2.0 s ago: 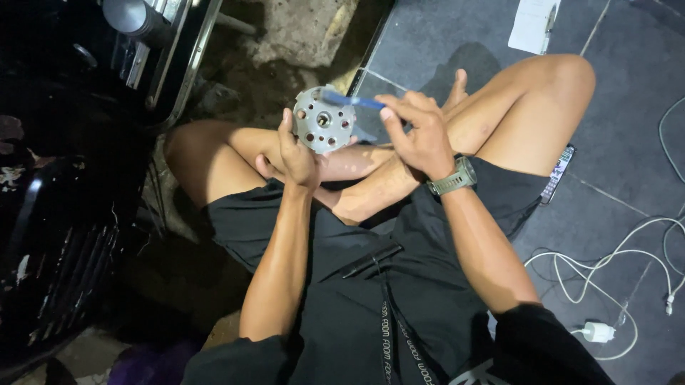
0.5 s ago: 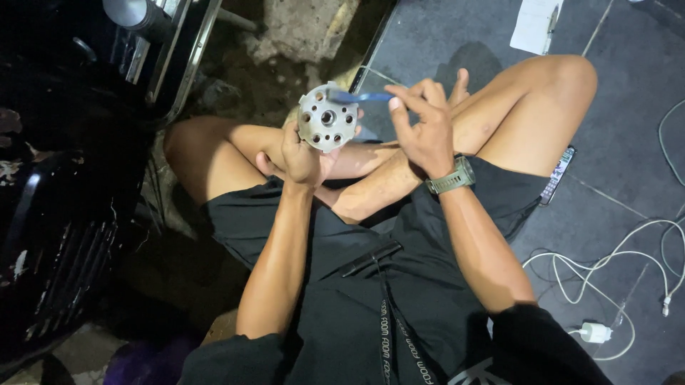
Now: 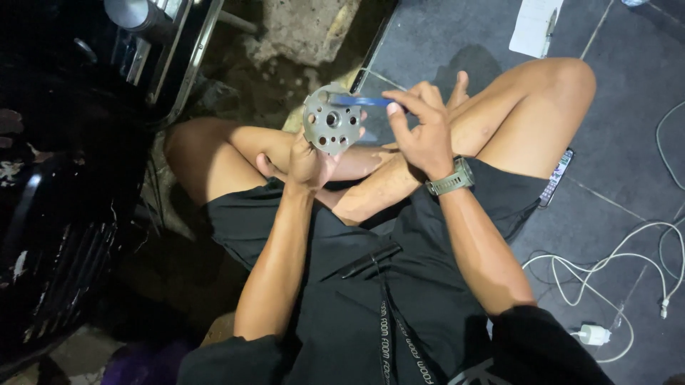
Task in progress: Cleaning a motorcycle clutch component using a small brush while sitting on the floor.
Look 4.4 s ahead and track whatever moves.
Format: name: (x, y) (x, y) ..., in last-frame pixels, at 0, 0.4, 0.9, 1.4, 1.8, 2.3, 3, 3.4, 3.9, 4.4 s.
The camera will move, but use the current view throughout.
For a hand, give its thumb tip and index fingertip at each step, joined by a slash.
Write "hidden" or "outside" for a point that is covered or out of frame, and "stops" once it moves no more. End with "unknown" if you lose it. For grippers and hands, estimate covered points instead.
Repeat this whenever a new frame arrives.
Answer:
round perforated metal clutch plate: (332, 120) (328, 119) (341, 123) (344, 122) (343, 123) (349, 125) (347, 126) (346, 128) (346, 123) (342, 119)
blue toothbrush: (370, 102) (390, 95) (381, 99) (372, 109) (382, 97) (373, 105) (376, 105) (372, 111) (371, 105) (365, 110)
left hand: (316, 114)/(326, 96) (317, 117)/(323, 101) (334, 125)/(331, 103) (330, 120)/(331, 102) (327, 120)/(334, 103) (341, 132)/(339, 104) (338, 128)/(340, 114) (340, 128)/(342, 120) (336, 126)/(341, 115) (328, 121)/(335, 121)
right hand: (392, 108)/(383, 97) (405, 99)/(395, 93) (401, 104)/(391, 99) (389, 110)/(381, 105) (401, 101)/(394, 96) (395, 105)/(387, 105) (396, 105)/(386, 102) (391, 110)/(384, 106) (388, 111)/(378, 103) (385, 115)/(376, 107)

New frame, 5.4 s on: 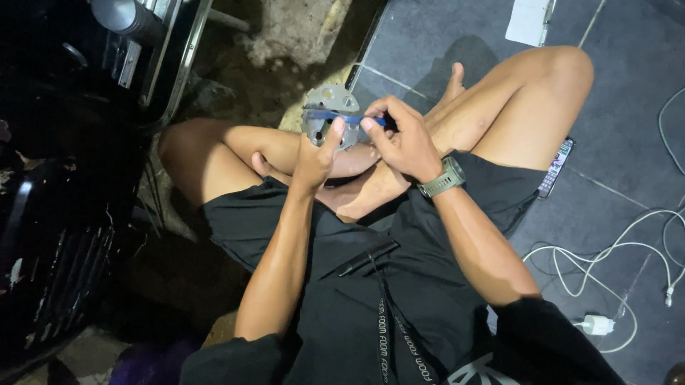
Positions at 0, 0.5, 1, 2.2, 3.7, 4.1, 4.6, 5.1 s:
left hand: (346, 124)/(343, 107) (344, 120)/(340, 112) (348, 128)/(340, 115) (349, 117)/(336, 109) (340, 118)/(326, 102) (329, 119)/(322, 104) stops
right hand: (366, 124)/(368, 116) (366, 125)/(369, 117) (366, 124)/(369, 116) (364, 128)/(358, 118) (373, 127)/(377, 107) (600, 163)/(612, 154) (537, 183)/(567, 176) (535, 178)/(558, 175)

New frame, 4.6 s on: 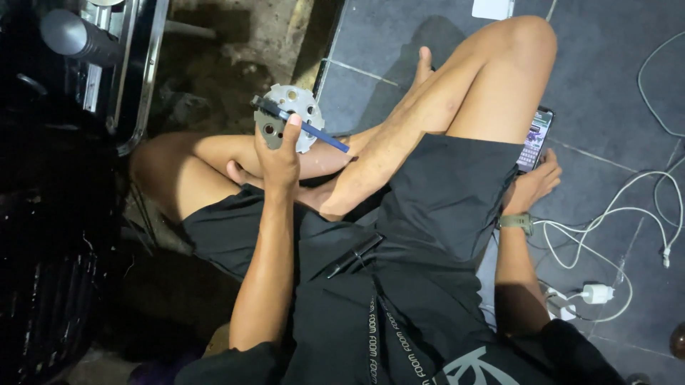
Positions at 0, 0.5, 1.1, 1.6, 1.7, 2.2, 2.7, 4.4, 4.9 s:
smartphone with lit screen: (534, 140) (534, 140) (534, 140) (535, 138) (536, 139) (548, 143) (539, 148) hidden hidden
right hand: (520, 159)/(549, 149) (518, 154)/(540, 148) (519, 152)/(543, 149) (519, 153)/(538, 149) (516, 150)/(541, 150) (531, 157)/(564, 154) (503, 192)/(574, 161) unknown

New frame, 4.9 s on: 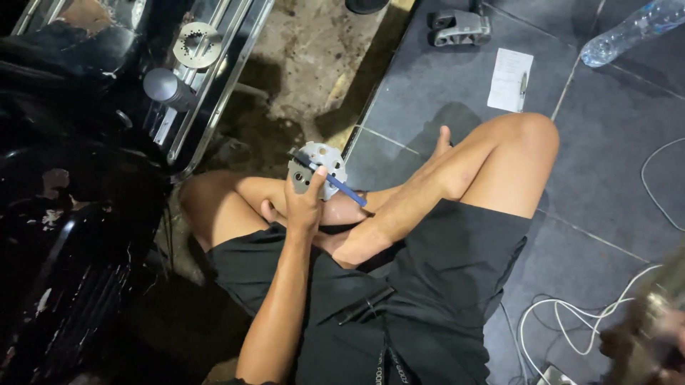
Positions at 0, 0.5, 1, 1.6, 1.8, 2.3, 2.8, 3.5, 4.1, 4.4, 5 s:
blue toothbrush: (330, 179) (329, 181) (330, 180) (334, 185) (341, 185) (339, 184) (342, 185) (355, 166) (352, 176) (360, 165) (363, 165)
smartphone with lit screen: hidden hidden (674, 360) (592, 222) (555, 234) (541, 224) (535, 227) stops
left hand: (330, 168)/(317, 161) (328, 173)/(315, 165) (320, 174)/(317, 166) (324, 177)/(320, 165) (332, 177)/(330, 173) (330, 177)/(326, 166) (340, 178)/(329, 165) (339, 173)/(326, 159) (312, 169)/(319, 160) (288, 158)/(316, 149) (290, 160)/(310, 148)

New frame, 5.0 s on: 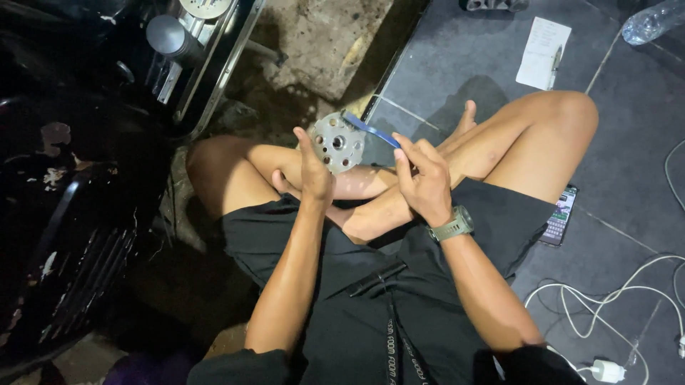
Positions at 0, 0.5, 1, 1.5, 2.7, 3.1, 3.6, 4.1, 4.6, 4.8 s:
round perforated metal clutch plate: (337, 142) (338, 141) (339, 139) (347, 140) (347, 142) (349, 143) stops
blue toothbrush: (381, 135) (370, 138) (368, 142) (372, 136) (366, 151) (370, 148) (368, 149) (376, 144) (366, 162) (374, 149)
left hand: (304, 124)/(323, 113) (299, 127)/(323, 119) (304, 132)/(320, 130) (314, 131)/(332, 125) (327, 135)/(336, 128) (336, 143)/(339, 124) stops
right hand: (399, 154)/(391, 136) (394, 155)/(385, 138) (388, 159)/(378, 142) (393, 155)/(384, 136) (381, 170)/(370, 153) (388, 168)/(377, 149) (392, 169)/(377, 156) (394, 161)/(379, 155) (388, 173)/(373, 167) (396, 167)/(382, 158)

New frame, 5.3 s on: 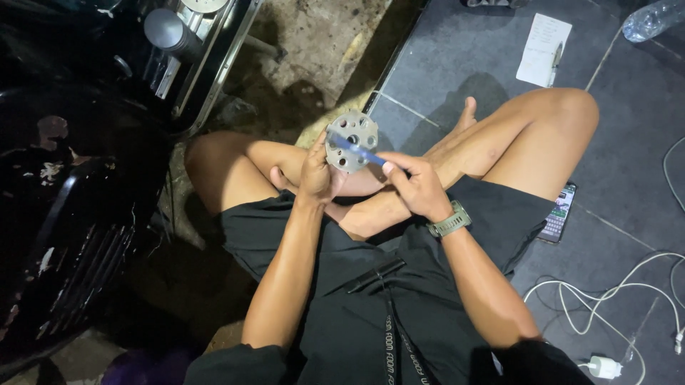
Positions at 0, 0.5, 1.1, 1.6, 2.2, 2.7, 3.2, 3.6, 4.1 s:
blue toothbrush: (368, 156) (369, 149) (374, 142) (364, 158) (366, 154) (366, 154) (375, 138) (371, 147) (382, 134)
right hand: (390, 169)/(375, 160) (393, 166)/(379, 157) (397, 162)/(384, 152) (386, 170)/(372, 161) (389, 168)/(375, 159) (389, 167)/(375, 159) (398, 158)/(383, 148) (392, 163)/(379, 153) (401, 154)/(389, 144)

